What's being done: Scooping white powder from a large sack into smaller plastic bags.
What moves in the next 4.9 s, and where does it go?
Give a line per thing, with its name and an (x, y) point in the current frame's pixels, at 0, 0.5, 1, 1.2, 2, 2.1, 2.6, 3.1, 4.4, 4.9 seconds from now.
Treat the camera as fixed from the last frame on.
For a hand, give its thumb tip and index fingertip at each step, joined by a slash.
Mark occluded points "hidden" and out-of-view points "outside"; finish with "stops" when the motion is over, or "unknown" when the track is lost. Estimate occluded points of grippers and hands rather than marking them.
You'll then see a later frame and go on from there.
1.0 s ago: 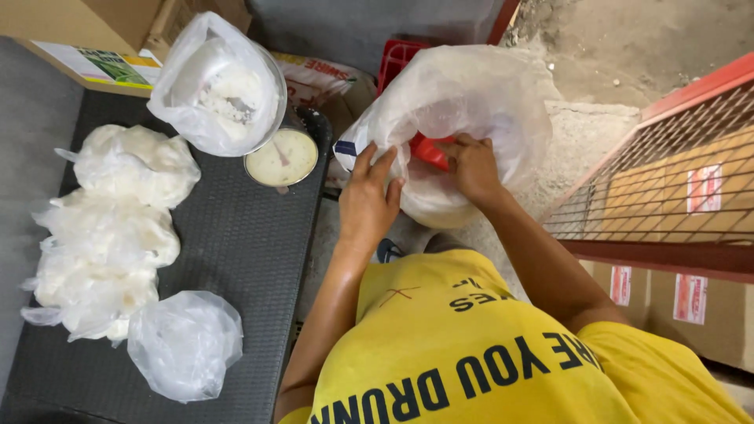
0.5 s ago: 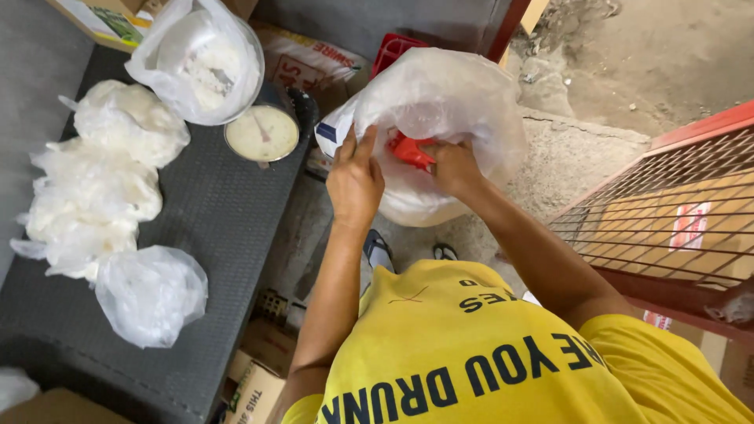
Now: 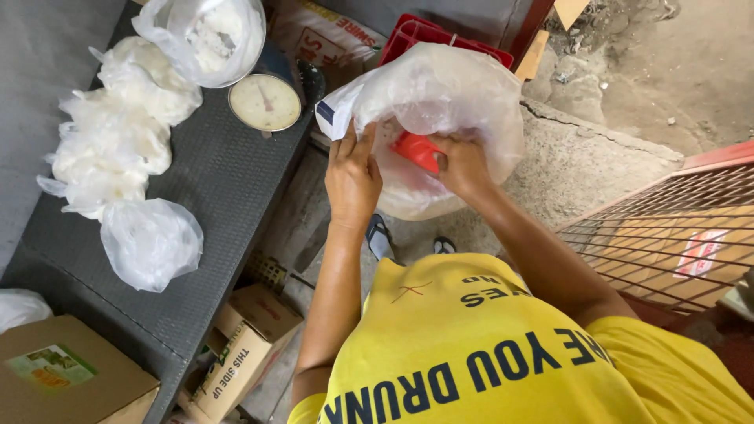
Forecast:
red plastic scoop: (419, 151) (437, 155) (424, 149) (425, 153) (437, 157) (435, 151) (448, 154) (471, 167) (138, 41) (184, 50)
left hand: (363, 156)/(370, 122) (368, 163)/(383, 127) (365, 164)/(380, 130) (367, 170)/(384, 135) (389, 165)/(404, 128) (396, 165)/(412, 128) (390, 157)/(400, 119) (367, 156)/(371, 131) (233, 123)/(175, 94) (243, 125)/(183, 94)
right hand: (441, 154)/(429, 136) (456, 163)/(447, 145) (442, 158)/(435, 148) (442, 163)/(438, 156) (456, 164)/(448, 147) (456, 158)/(446, 145) (473, 160)/(472, 139) (518, 178)/(521, 153) (159, 43)/(140, 34) (207, 50)/(193, 32)

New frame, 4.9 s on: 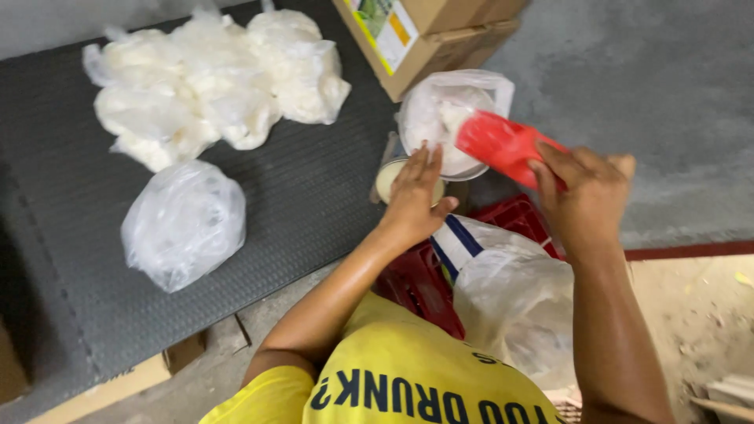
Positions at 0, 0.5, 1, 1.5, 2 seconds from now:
red plastic scoop: (509, 150) (595, 258) (621, 412) (555, 328) (514, 289)
left hand: (452, 202)/(436, 146) (501, 243)/(500, 181) (560, 329)/(592, 299) (514, 301)/(557, 281) (519, 308)/(566, 280)
right hand: (528, 167)/(537, 153) (631, 297)/(642, 287) outside (556, 354)/(572, 329) (519, 322)/(523, 289)

